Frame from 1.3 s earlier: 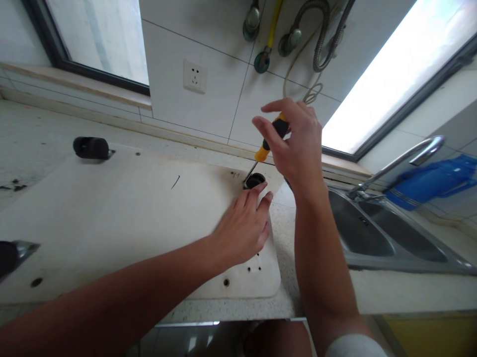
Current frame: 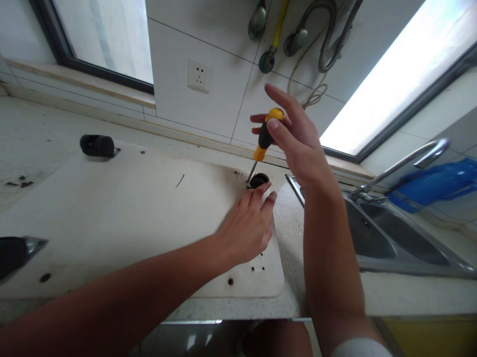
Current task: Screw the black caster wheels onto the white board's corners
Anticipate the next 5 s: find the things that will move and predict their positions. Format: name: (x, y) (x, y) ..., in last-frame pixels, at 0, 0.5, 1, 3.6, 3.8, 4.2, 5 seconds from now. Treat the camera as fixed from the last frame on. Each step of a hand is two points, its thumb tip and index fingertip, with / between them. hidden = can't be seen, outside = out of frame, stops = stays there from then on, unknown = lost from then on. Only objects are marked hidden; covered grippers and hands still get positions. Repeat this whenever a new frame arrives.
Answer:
yellow and black screwdriver: (262, 148) (263, 147) (263, 148) hidden outside outside outside
black caster wheel: hidden hidden hidden outside outside (268, 273) (295, 288)
left hand: (268, 220)/(276, 195) (269, 219)/(276, 195) (267, 219)/(276, 195) outside outside (251, 254)/(267, 219) (278, 271)/(285, 244)
right hand: (265, 118)/(259, 94) (276, 114)/(266, 99) (267, 122)/(262, 103) unknown

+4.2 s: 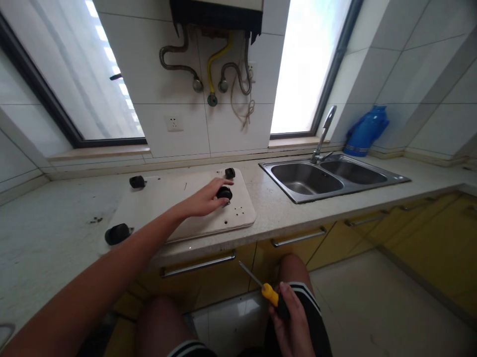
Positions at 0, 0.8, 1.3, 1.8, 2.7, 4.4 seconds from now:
yellow and black screwdriver: (269, 293) (285, 260) (274, 224) (271, 221) (272, 218) (260, 195)
black caster wheel: (224, 193) (241, 202) (242, 204) (242, 203) (241, 202) (245, 203)
left hand: (226, 199)/(231, 184) (246, 207)/(251, 197) (246, 211)/(248, 203) (246, 210)/(246, 201) (247, 210)/(243, 201) (108, 222)/(101, 230)
right hand: (281, 284)/(279, 286) (290, 266)/(298, 261) (275, 226)/(283, 221) (271, 223)/(279, 218) (273, 215)/(281, 213) (254, 189)/(267, 183)

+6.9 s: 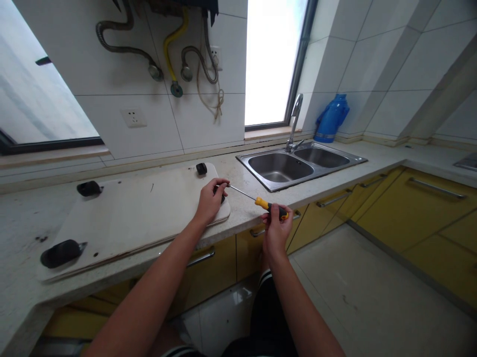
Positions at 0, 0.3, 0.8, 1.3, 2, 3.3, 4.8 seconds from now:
yellow and black screwdriver: (261, 202) (260, 203) (254, 205) (251, 207) (253, 204) (271, 206) (272, 217)
black caster wheel: (221, 196) (221, 196) (221, 196) (221, 196) (221, 196) (216, 199) (196, 207)
small dark screw: (228, 185) (227, 186) (225, 186) (223, 185) (223, 183) (242, 180) (240, 192)
left hand: (226, 184)/(229, 183) (226, 183)/(229, 183) (223, 182)/(226, 184) (222, 181)/(225, 183) (222, 183)/(223, 180) (222, 199)/(224, 196) (211, 215)/(201, 205)
right hand: (274, 202)/(279, 207) (272, 202)/(277, 207) (265, 208)/(269, 210) (260, 209)/(264, 212) (263, 207)/(267, 209) (282, 210)/(285, 212) (283, 221)/(286, 225)

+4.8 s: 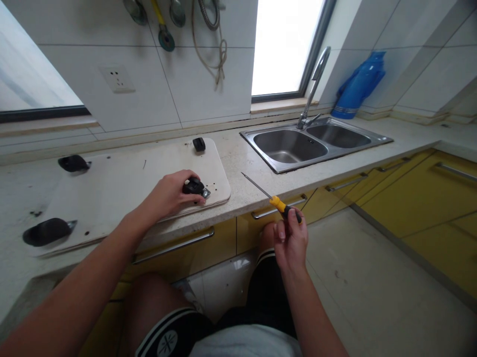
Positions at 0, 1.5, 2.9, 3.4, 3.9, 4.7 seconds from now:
yellow and black screwdriver: (277, 202) (274, 200) (251, 188) (227, 171) (213, 164) (214, 165)
black caster wheel: (195, 187) (205, 186) stops
small dark screw: (242, 173) (227, 183) (211, 190) (203, 192) stops
right hand: (291, 208)/(293, 211) (286, 202)/(297, 202) (254, 190)/(272, 170) (222, 171)/(232, 151) (200, 142)/(217, 141) (202, 148)/(216, 140)

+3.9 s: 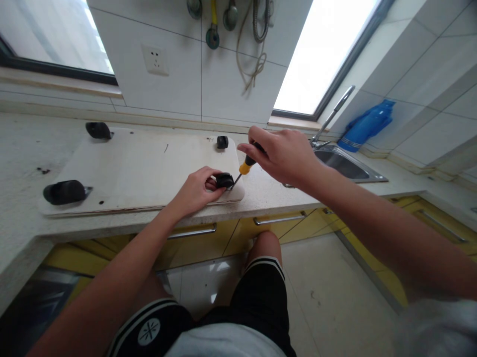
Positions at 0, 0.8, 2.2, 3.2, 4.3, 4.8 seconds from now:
right hand: (245, 143)/(253, 145) (242, 148)/(253, 144) (241, 148)/(256, 139) (241, 177)/(238, 156) (246, 166)/(255, 147) (238, 167)/(244, 150)

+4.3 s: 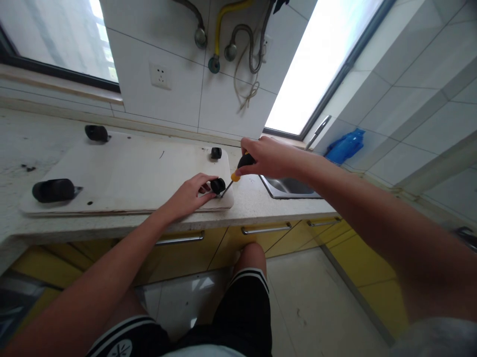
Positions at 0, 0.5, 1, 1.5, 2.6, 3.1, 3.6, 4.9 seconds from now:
yellow and black screwdriver: (237, 174) (234, 176) (236, 173) (233, 175) (254, 151) (257, 168) (257, 168) (253, 223)
left hand: (217, 194)/(220, 181) (217, 192)/(219, 179) (217, 191)/(220, 179) (217, 191)/(219, 179) (221, 194)/(217, 180) (221, 194)/(218, 179) (38, 134)/(41, 136) (147, 171)/(150, 172)
right hand: (235, 175)/(245, 159) (229, 176)/(235, 162) (230, 181)/(236, 167) (224, 170)/(232, 157) (264, 126)/(270, 145) (269, 166)/(263, 178) (266, 170)/(265, 178) (276, 223)/(264, 220)

